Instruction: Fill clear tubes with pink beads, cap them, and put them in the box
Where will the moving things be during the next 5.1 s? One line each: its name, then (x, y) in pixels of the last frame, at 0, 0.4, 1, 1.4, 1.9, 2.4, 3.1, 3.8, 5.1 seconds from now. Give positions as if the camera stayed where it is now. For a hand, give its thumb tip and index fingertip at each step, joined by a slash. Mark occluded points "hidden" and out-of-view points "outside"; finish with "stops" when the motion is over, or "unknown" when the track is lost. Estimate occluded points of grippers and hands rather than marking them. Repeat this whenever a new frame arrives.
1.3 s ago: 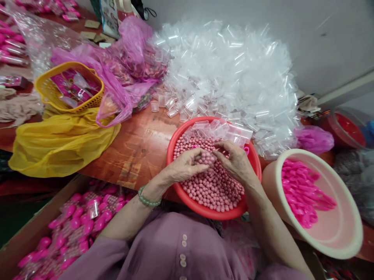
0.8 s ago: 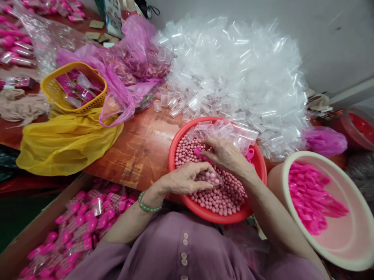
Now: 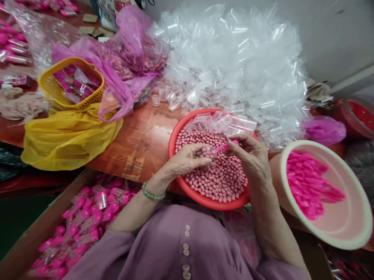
clear tube of pink beads: (209, 152) (206, 151) (206, 152) (212, 156) (213, 155) (211, 155) (207, 159) (208, 163) (206, 159)
pink cap: (223, 148) (222, 150) (218, 159) (235, 147) (231, 146) (224, 147) (213, 146) stops
left hand: (218, 162)/(216, 154) (218, 159)/(214, 152) (214, 162)/(215, 145) (220, 164)/(220, 159) (220, 163)/(222, 158) (223, 160)/(221, 159) (220, 161)/(214, 163) (213, 155)/(211, 165) (210, 147)/(214, 163)
right hand: (227, 143)/(231, 139) (228, 147)/(231, 148) (213, 164)/(212, 153) (235, 148)/(238, 142) (228, 147)/(234, 144) (223, 148)/(229, 145) (214, 145)/(217, 144) (213, 148)/(215, 146) (198, 164)/(209, 140)

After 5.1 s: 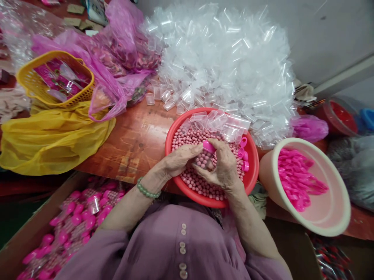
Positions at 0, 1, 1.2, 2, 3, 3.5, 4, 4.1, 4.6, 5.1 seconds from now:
clear tube of pink beads: hidden hidden hidden (197, 133) (212, 150) (194, 146) (200, 151) (201, 152) (206, 156) (208, 156)
right hand: (196, 163)/(206, 139) (225, 161)/(224, 151) (227, 147)/(225, 142) (212, 136)/(207, 130) (221, 153)/(219, 138) (224, 161)/(225, 157) (217, 161)/(212, 164) (219, 163)/(213, 162) (214, 164)/(213, 155) (209, 166)/(209, 162)

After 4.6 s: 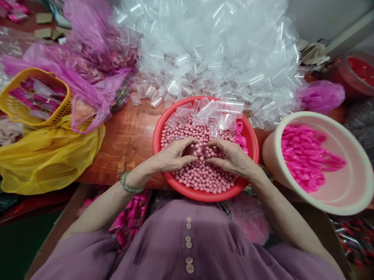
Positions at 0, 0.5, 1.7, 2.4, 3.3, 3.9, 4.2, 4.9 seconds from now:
clear tube of pink beads: (198, 150) (197, 150) (190, 149) (187, 151) (189, 154) (191, 160) (189, 158) (185, 154)
pink cap: hidden hidden (239, 138) (201, 151) (212, 144) (198, 143) (192, 141) (187, 141)
left hand: (196, 157)/(201, 145) (199, 156)/(206, 151) (202, 151)/(198, 146) (201, 153)/(200, 148) (200, 163)/(200, 149) (193, 153)/(199, 158) (190, 146)/(196, 157) (185, 145)/(192, 151)
right hand: (206, 158)/(205, 148) (202, 160)/(202, 156) (238, 142)/(237, 138) (203, 163)/(201, 146) (212, 143)/(211, 130) (199, 143)/(197, 135) (194, 140)/(192, 134) (179, 162)/(184, 133)

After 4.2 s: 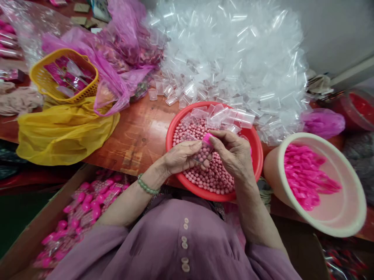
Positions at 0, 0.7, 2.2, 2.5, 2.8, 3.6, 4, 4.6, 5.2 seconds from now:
clear tube of pink beads: hidden hidden (214, 157) (211, 155) (212, 151) (210, 150) (208, 150) (212, 148) (203, 144)
right hand: (210, 138)/(207, 133) (190, 156)/(202, 130) (211, 160)/(215, 145) (207, 158)/(207, 151) (211, 156)/(211, 145) (213, 159)/(210, 143) (210, 155)/(213, 152) (248, 157)/(249, 155) (252, 158)/(248, 158)

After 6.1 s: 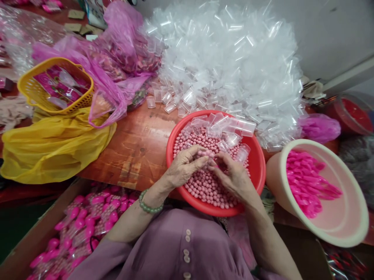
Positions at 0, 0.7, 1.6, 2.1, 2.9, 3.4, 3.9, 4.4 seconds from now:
clear tube of pink beads: (204, 156) (206, 164) (205, 163) (206, 163) (209, 164) (200, 157) (199, 158) (204, 162)
pink cap: (217, 162) (224, 163) (217, 161) (226, 159) (221, 162) (215, 165) (214, 170) (217, 168)
left hand: (213, 158)/(211, 157) (215, 171)/(214, 168) (210, 171)/(208, 172) (218, 172)/(212, 167) (221, 173)/(216, 166) (216, 165)/(211, 155) (219, 165)/(209, 160) (223, 169)/(210, 169)
right hand: (212, 166)/(211, 160) (210, 168)/(210, 164) (208, 162)/(214, 169) (212, 166)/(218, 162) (220, 160)/(213, 154) (216, 165)/(213, 156) (213, 182)/(211, 165) (216, 175)/(210, 159)

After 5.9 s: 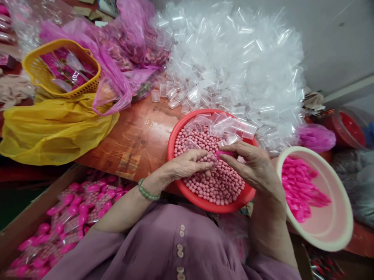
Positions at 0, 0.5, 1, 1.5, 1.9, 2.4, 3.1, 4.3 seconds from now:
pink cap: (222, 155) (220, 151) (225, 154) (215, 148) (211, 148) (209, 147) (206, 149) hidden
left hand: (221, 165)/(216, 164) (218, 162)/(213, 163) (216, 161)/(216, 156) (217, 168)/(221, 158) (217, 162)/(216, 156) (214, 158)/(214, 159) (212, 160)/(209, 162) unknown
right hand: (220, 157)/(217, 151) (216, 152)/(216, 145) (222, 154)/(223, 147) (214, 149)/(217, 143) (198, 164)/(212, 141) (200, 160)/(209, 139) (197, 163)/(204, 143) (191, 154)/(193, 146)

